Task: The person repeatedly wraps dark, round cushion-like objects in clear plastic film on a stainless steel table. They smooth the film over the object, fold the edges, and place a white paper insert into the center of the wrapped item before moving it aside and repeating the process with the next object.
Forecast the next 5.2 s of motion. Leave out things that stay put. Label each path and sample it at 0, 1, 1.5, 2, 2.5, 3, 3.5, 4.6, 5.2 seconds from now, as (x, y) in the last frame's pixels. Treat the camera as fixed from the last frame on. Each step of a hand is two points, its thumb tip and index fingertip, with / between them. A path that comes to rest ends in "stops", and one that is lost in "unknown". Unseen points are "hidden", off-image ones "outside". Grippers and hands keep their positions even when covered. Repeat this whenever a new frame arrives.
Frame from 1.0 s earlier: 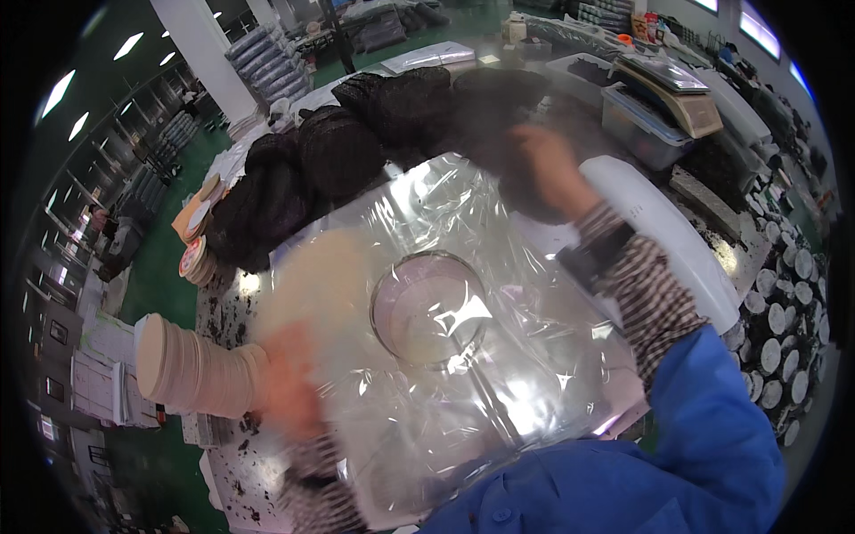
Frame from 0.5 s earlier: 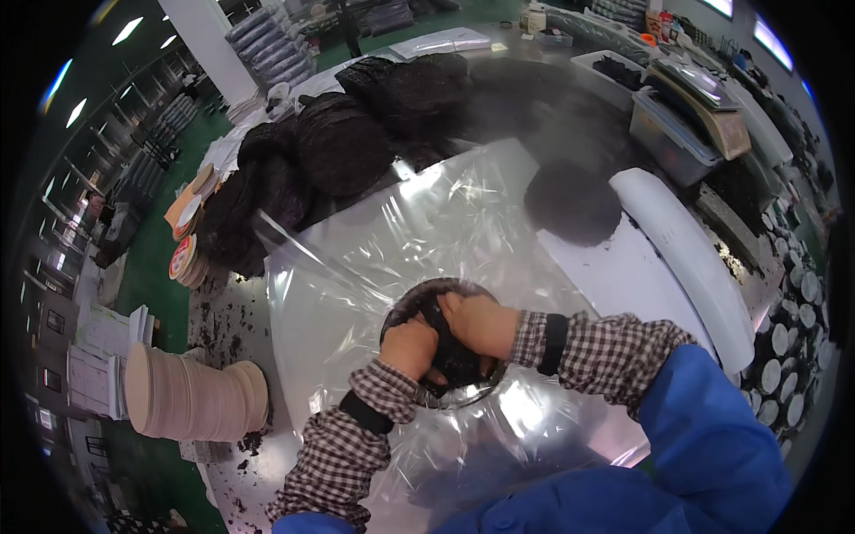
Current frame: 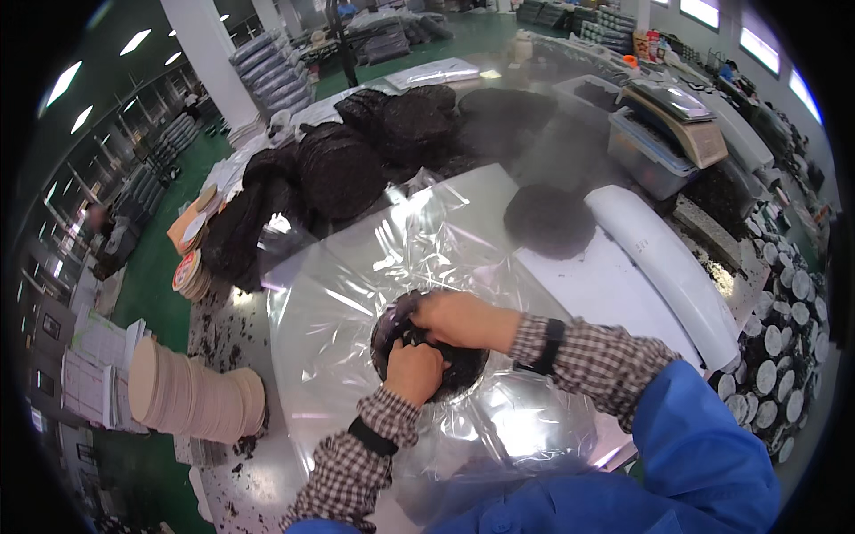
clear plastic film sheet: (421, 327) (439, 335) (456, 330) (449, 339) (449, 346) (448, 348) (448, 348) (432, 346) (444, 300)
dark seaweed clump: (430, 344) (442, 363) (450, 354) (450, 354) (450, 354) hidden hidden hidden hidden
dark round seaweed sheet: (549, 220) (549, 220) (560, 222) (556, 222) (512, 168) (455, 353) (442, 350) (462, 365) (470, 359)
left hand: (444, 377)/(432, 368) (386, 297)/(378, 301) (486, 404)/(485, 396) (492, 401)/(475, 401) (387, 308)/(394, 300) (437, 332)/(426, 295) (465, 373)/(455, 348) (472, 476)/(477, 447) (471, 375)/(472, 362)
right hand: (432, 341)/(414, 318) (482, 396)/(426, 369) (572, 249)/(556, 229) (574, 225)/(575, 226) (581, 159)/(561, 150) (464, 323)/(464, 306) (480, 376)/(483, 342) (471, 409)/(482, 390) (557, 328)/(543, 297)

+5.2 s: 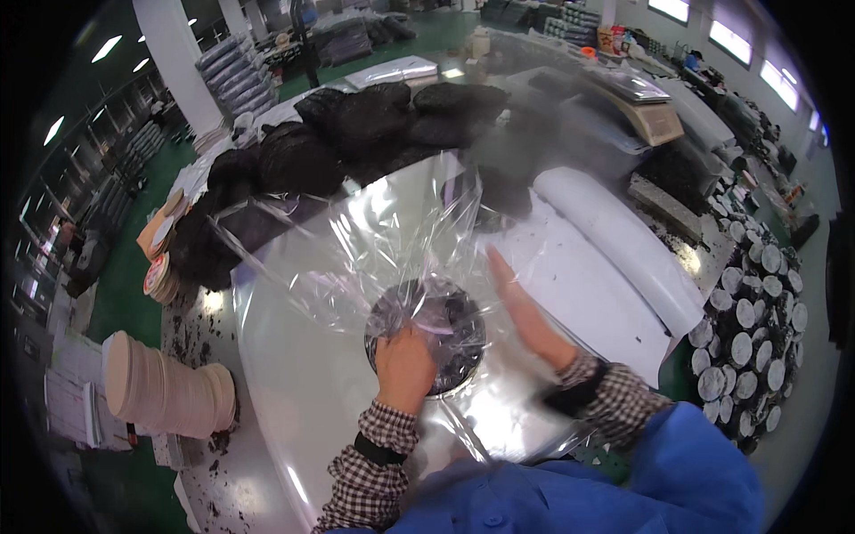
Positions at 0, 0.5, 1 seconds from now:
clear plastic film sheet: (394, 274) (432, 275) (437, 310)
left hand: (429, 351)/(429, 339) (459, 361)/(435, 309) (472, 370)/(431, 309)
right hand: (503, 294)/(490, 266) (465, 282)/(462, 264) (428, 345)/(422, 335)

